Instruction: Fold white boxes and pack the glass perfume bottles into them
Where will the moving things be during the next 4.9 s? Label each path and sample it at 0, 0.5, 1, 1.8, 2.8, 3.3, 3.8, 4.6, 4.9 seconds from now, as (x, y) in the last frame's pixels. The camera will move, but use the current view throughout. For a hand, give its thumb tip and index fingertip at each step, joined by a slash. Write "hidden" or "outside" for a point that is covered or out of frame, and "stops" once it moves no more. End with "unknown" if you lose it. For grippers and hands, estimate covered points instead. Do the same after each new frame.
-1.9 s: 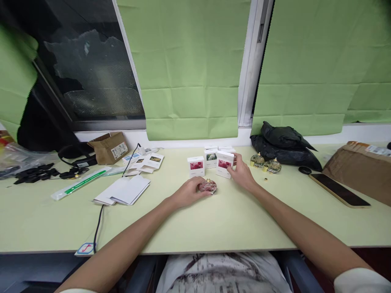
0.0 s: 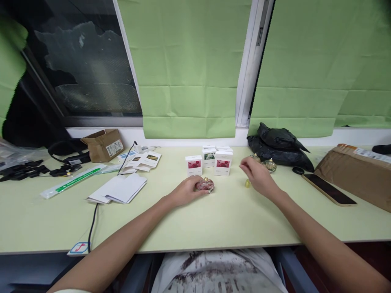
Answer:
right hand: (243, 167)/(242, 168) (212, 177)/(205, 175) (209, 179)/(205, 180) (210, 179)/(206, 181) (211, 174)/(211, 175) (210, 177)/(208, 176) (210, 177)/(208, 177) (210, 179)/(207, 182) (209, 178)/(207, 182)

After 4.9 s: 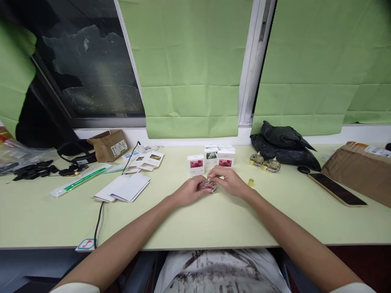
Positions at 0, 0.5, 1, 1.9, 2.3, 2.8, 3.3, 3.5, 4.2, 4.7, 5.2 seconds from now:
left hand: (212, 190)/(209, 187) (213, 191)/(208, 188) (213, 190)/(208, 187) (212, 190)/(208, 188) (212, 190)/(208, 188) (213, 190)/(208, 188) (212, 190)/(208, 188) (213, 190)/(208, 188) (212, 190)/(207, 189) (211, 189)/(207, 187) (208, 187)/(208, 179)
right hand: (211, 177)/(209, 181) (212, 178)/(208, 182) (212, 178)/(209, 182) (213, 178)/(210, 181) (213, 177)/(210, 181) (212, 177)/(210, 181) (213, 178)/(210, 182) (213, 178)/(210, 182) (212, 178)/(209, 175) (217, 177)/(214, 173) (218, 178)/(214, 176)

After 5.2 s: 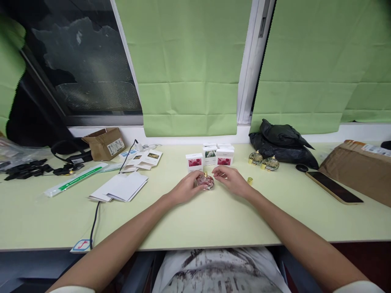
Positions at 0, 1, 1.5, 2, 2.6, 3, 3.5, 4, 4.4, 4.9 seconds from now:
gold perfume cap: (250, 181) hidden hidden (218, 178) (218, 169) (209, 171) (208, 174) stops
right hand: (216, 177)/(213, 174) (245, 166)/(243, 166) (234, 174)/(233, 175) (218, 183)/(213, 175) (217, 172)/(215, 168) (213, 174)/(207, 168) (211, 177)/(206, 172) (211, 177)/(205, 175) (209, 178)/(205, 176) (208, 180)/(206, 179)

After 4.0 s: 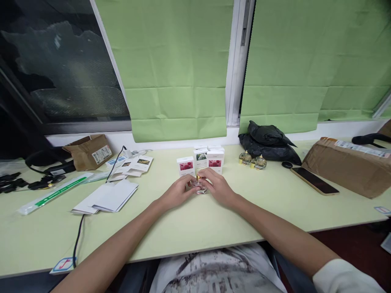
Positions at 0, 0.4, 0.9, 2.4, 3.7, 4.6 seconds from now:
left hand: (200, 187)/(198, 185) (199, 187)/(198, 185) (199, 187)/(198, 185) (194, 189)/(197, 182) (199, 187)/(200, 181) (194, 180)/(197, 177)
right hand: (202, 180)/(197, 178) (201, 181)/(197, 179) (200, 183)/(198, 182) (206, 185)/(199, 177) (201, 186)/(203, 181) (203, 185)/(211, 184)

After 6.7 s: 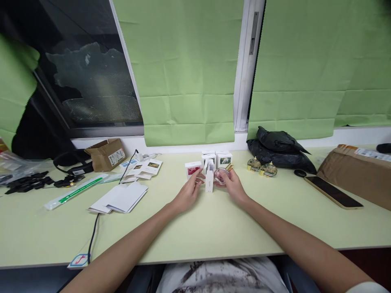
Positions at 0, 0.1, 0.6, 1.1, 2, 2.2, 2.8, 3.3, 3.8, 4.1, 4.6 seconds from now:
pink glass perfume bottle: (221, 176) (220, 176) (216, 180) (217, 178) (218, 172) (213, 176) (208, 182) (207, 181) (208, 178) (209, 177) hidden
white box with red flower picture: (210, 178) (209, 178) (203, 178) (206, 185) (212, 189) (208, 183) (207, 185) (207, 185) (208, 183) (209, 186) (209, 188)
gold perfume cap: (230, 168) (229, 167) (224, 170) (226, 169) (230, 167) (226, 175) (220, 182) (218, 181) (217, 176) (215, 173) (211, 170)
left hand: (202, 183)/(203, 169) (202, 183)/(201, 168) (205, 186)/(203, 175) (200, 182)/(200, 184) (201, 189)/(207, 182) (199, 186)/(204, 178) (194, 184)/(201, 175) (196, 185)/(200, 176) (207, 186)/(207, 180) stops
right hand: (220, 170)/(221, 171) (221, 170)/(221, 172) (217, 175)/(215, 174) (218, 174)/(217, 173) (219, 173)/(220, 166) (215, 180)/(215, 171) (213, 187)/(209, 178) (213, 186)/(211, 177) (217, 180)/(212, 172) (217, 178)/(215, 165) (212, 184)/(212, 166)

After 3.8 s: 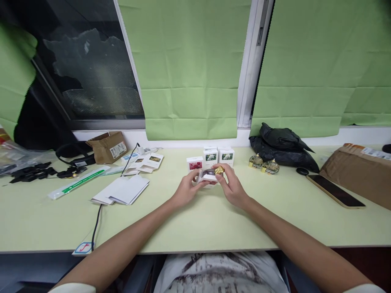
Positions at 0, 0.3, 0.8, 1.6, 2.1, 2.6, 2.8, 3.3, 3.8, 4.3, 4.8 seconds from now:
gold perfume cap: (219, 171) (217, 168) (213, 165) hidden hidden hidden hidden hidden hidden hidden hidden
left hand: (208, 181)/(208, 175) (210, 181)/(210, 175) (209, 182)/(209, 176) (209, 182)/(209, 177) (209, 183)/(209, 177) (210, 183)/(208, 179) (210, 186)/(204, 182) (209, 187)/(202, 176) (206, 184)/(198, 174) stops
right hand: (218, 175)/(214, 167) (218, 173)/(217, 160) (213, 179)/(214, 161) (213, 180)/(208, 166) (212, 179)/(209, 175) (210, 179)/(210, 176) (214, 178)/(214, 172) (217, 183)/(217, 181) (218, 182)/(215, 177) (217, 180)/(213, 174) (218, 175)/(217, 176)

